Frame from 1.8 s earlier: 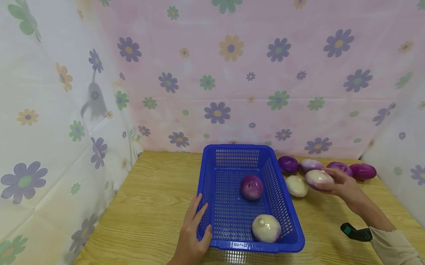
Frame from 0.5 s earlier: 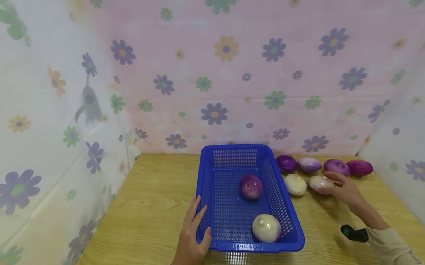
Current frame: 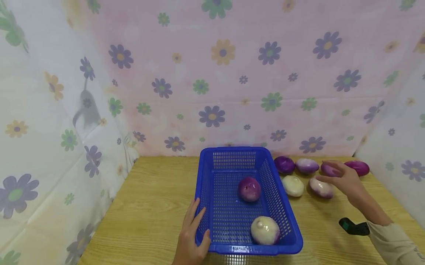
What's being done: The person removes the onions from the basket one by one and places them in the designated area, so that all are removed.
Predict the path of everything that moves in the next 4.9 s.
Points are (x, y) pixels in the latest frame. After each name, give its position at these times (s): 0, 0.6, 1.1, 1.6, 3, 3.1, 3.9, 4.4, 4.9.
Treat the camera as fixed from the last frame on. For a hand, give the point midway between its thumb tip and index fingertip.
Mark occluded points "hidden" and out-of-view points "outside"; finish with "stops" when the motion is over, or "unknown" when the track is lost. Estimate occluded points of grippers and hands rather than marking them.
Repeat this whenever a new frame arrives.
purple onion: (249, 190) (249, 190) (249, 190) (249, 190) (222, 195) (222, 195) (233, 184) (258, 178) (276, 176)
right hand: (325, 169) (301, 162) (276, 166) (261, 175) (223, 197) (222, 197) (235, 183) (262, 177) (283, 174)

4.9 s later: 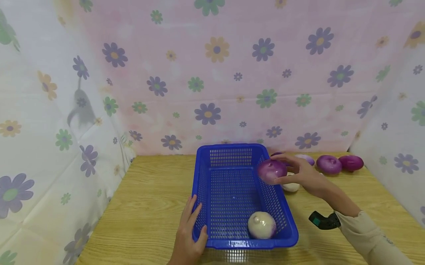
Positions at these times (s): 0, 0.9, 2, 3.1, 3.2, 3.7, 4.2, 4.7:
purple onion: (272, 172) (303, 168) (334, 172) (343, 185) stops
right hand: (278, 169) (312, 165) (341, 170) (343, 179) (343, 180) (351, 175) (334, 168) (306, 169)

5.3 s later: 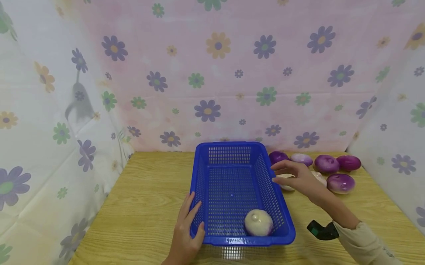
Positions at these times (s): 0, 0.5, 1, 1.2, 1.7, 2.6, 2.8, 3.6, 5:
large white onion: (258, 223) (258, 223) (258, 223) (258, 223) (257, 222) (232, 223) (227, 222) (257, 193) (328, 178)
right hand: (277, 175) (260, 194) (253, 211) (251, 213) (251, 220) (235, 224) (230, 224) (261, 191) (337, 174)

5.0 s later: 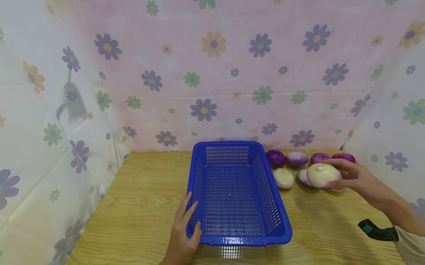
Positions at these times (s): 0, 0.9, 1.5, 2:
large white onion: (323, 176) (350, 173) (365, 173) (366, 179)
right hand: (332, 171) (358, 167) (377, 166) (378, 173)

